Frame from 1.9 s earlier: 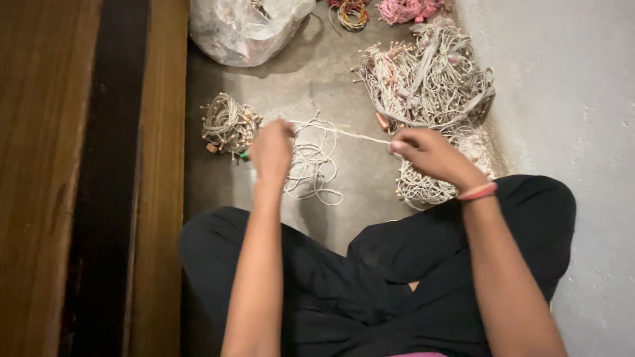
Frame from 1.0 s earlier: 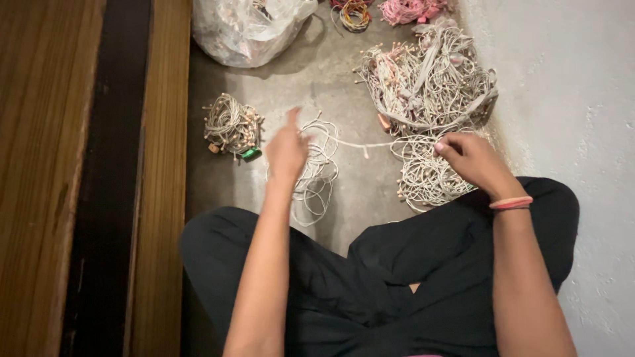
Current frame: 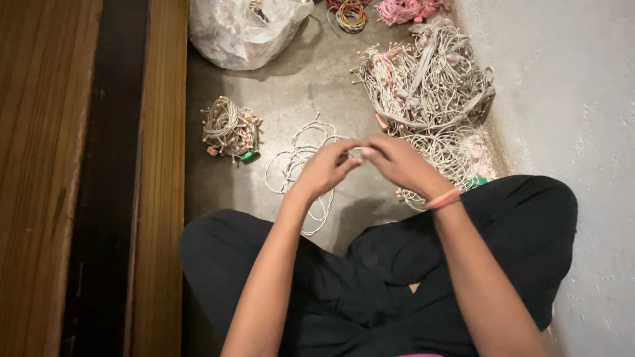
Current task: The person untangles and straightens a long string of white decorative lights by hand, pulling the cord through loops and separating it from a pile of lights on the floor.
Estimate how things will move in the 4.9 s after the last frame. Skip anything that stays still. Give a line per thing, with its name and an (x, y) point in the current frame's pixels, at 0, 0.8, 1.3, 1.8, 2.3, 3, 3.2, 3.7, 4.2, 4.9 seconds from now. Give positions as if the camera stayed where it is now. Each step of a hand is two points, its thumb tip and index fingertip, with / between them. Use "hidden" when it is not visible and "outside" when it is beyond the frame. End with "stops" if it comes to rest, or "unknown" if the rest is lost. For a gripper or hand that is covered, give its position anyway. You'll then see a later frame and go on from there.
long white string of decorative lights: (306, 164) (317, 165) (324, 168) (320, 165) (325, 167) (324, 169) (320, 184) (310, 181) (321, 179) (330, 189)
left hand: (359, 164)/(362, 146) (292, 133)/(274, 114) (318, 138)/(321, 143) (310, 127)/(288, 96) (299, 128)/(305, 124) (319, 131)/(326, 132) (346, 148)/(347, 127) (297, 67)/(314, 42) (157, 38)/(175, 29) (342, 129)/(340, 127)
right hand: (369, 153)/(371, 151) (429, 140)/(434, 149) (375, 151)/(376, 153) (441, 142)/(446, 148) (399, 145)/(402, 149) (397, 148)/(398, 146) (387, 145)/(384, 128) (319, 163)/(318, 158) (337, 135)/(337, 120) (362, 123)/(361, 112)

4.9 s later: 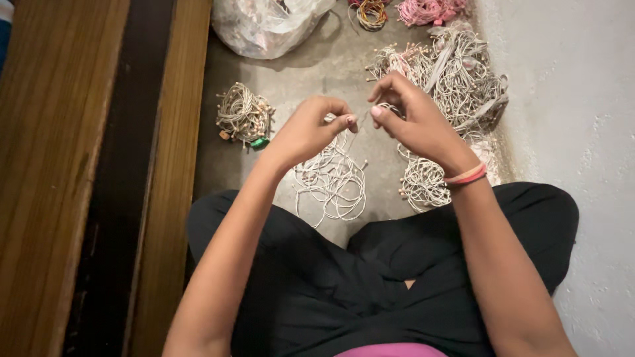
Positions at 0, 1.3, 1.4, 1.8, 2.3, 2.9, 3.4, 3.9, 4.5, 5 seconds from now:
long white string of decorative lights: (335, 177) (336, 165) (335, 163) (339, 161) (338, 157) (337, 154) (340, 154) (339, 165) (332, 152) (325, 158)
left hand: (353, 119)/(351, 118) (115, 31)/(110, 10) (121, 33)/(115, 10) (125, 35)/(117, 15) (307, 126)/(297, 106) (305, 110)/(305, 112) (275, 108)/(281, 114) (269, 94)/(266, 91) (290, 115)/(311, 90) (223, 155)/(227, 143)
right hand: (372, 114)/(372, 104) (334, 136)/(332, 126) (342, 137)/(338, 121) (353, 124)/(354, 126) (337, 105)/(332, 108) (358, 102)/(357, 107) (382, 104)/(379, 116) (338, 125)/(336, 113) (373, 114)/(374, 108) (358, 132)/(354, 130)

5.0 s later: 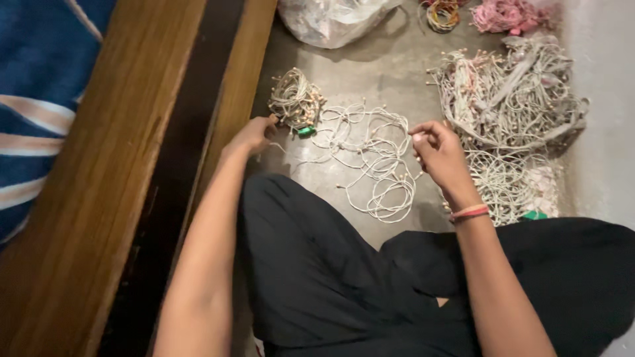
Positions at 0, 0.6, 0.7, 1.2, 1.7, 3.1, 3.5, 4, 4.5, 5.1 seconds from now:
long white string of decorative lights: (373, 159) (383, 164) (381, 163) (383, 152) (396, 163) (391, 155) (398, 169) (391, 156) (403, 165) (412, 172)
left hand: (270, 139)/(275, 128) (406, 115)/(402, 120) (427, 115)/(427, 107) (358, 73)/(364, 75) (409, 94)/(412, 95) (386, 63)/(398, 64) (452, 147)/(466, 105) (359, 109)/(372, 100) (439, 105)/(437, 115) (474, 144)/(481, 135)
right hand: (416, 137)/(411, 135) (438, 122)/(437, 117) (447, 122)/(446, 116) (507, 148)/(503, 157) (521, 148)/(518, 143) (493, 168)/(495, 178) (486, 131)/(476, 141) (555, 162)/(553, 170) (524, 144)/(521, 153) (480, 136)/(470, 139)

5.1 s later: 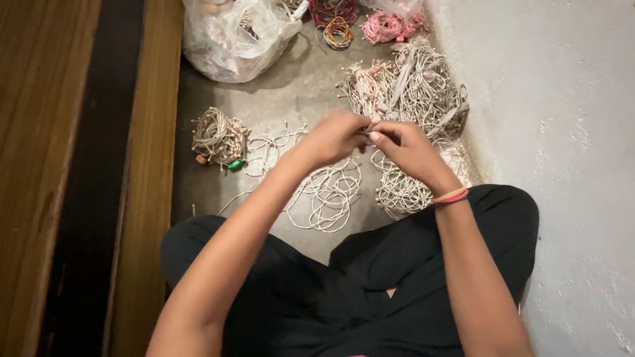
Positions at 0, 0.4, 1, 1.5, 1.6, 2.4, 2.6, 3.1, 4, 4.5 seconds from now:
long white string of decorative lights: (325, 184) (319, 177) (317, 175) (321, 178) (318, 175) (318, 174) (320, 178) (318, 171) (305, 176) (305, 177)
left hand: (371, 148)/(375, 139) (300, 135)/(303, 117) (281, 126)/(284, 120) (314, 130)/(325, 132) (286, 124)/(290, 124) (279, 125)/(287, 104) (339, 153)/(339, 107) (282, 132)/(288, 124) (475, 323)/(502, 309) (467, 323)/(483, 309)
right hand: (368, 141)/(364, 145) (412, 144)/(411, 147) (398, 156)/(395, 160) (375, 143)/(375, 146) (400, 147)/(397, 150) (404, 156)/(404, 165) (391, 147)/(390, 154) (402, 155)/(404, 163) (362, 161)/(365, 161) (362, 160)/(366, 160)

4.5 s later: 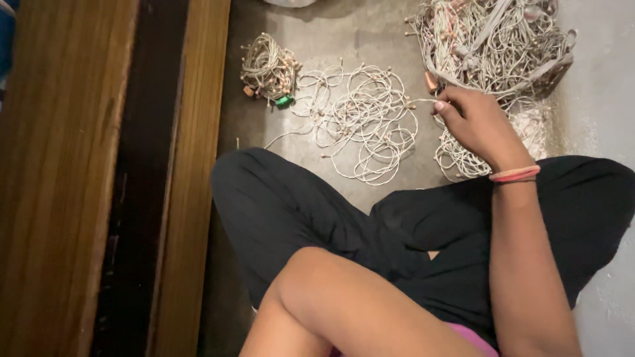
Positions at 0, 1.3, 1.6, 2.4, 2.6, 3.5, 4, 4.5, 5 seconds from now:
long white string of decorative lights: (365, 119) (376, 129) (376, 112) (369, 104) (385, 122) (379, 128) (379, 122) (376, 113) (372, 121)
left hand: (550, 301)/(576, 291) (418, 98)/(426, 90) (337, 77)/(349, 60) (427, 115)/(442, 82) (396, 90)/(401, 93) (397, 103)/(409, 62) (376, 85)/(389, 51) (344, 52)/(351, 53) (402, 111)/(408, 100)
right hand: (437, 106)/(440, 107) (432, 91)/(435, 91) (469, 110)/(470, 120) (468, 98)/(469, 103) (454, 96)/(455, 98) (454, 95)/(456, 95) (466, 102)/(469, 102) (475, 104)/(478, 98) (465, 104)/(466, 100)

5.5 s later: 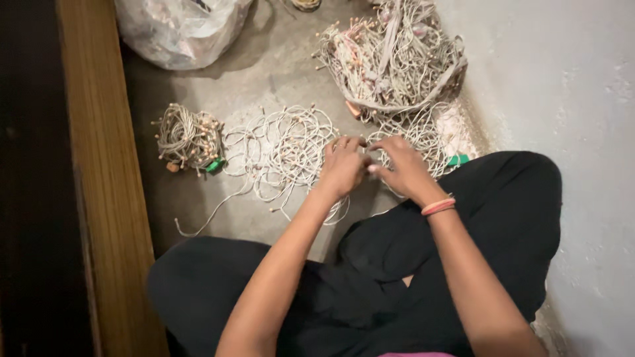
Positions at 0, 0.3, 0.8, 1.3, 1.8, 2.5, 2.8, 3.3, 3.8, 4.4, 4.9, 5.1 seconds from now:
long white string of decorative lights: (302, 157) (311, 159) (319, 171) (299, 161) (307, 164) (311, 175) (311, 164) (298, 169) (307, 164) (302, 161) (299, 162) (296, 158)
left hand: (364, 170)/(368, 165) (292, 108)/(287, 105) (337, 132)/(350, 127) (365, 162)/(366, 119) (282, 144)/(278, 100) (329, 145)/(324, 95) (292, 119)/(304, 112) (341, 142)/(353, 133) (287, 139)/(284, 93) (263, 133)/(259, 99) (251, 105)/(264, 98) (246, 129)/(239, 96)
right hand: (373, 167)/(372, 151) (389, 143)/(394, 143) (374, 126)/(378, 126) (384, 144)/(391, 138) (393, 150)/(396, 150) (385, 145)/(386, 142) (363, 147)/(367, 139) (358, 141)/(358, 136) (392, 137)/(394, 142) (414, 134)/(420, 137) (373, 146)/(379, 143) (402, 134)/(406, 138)

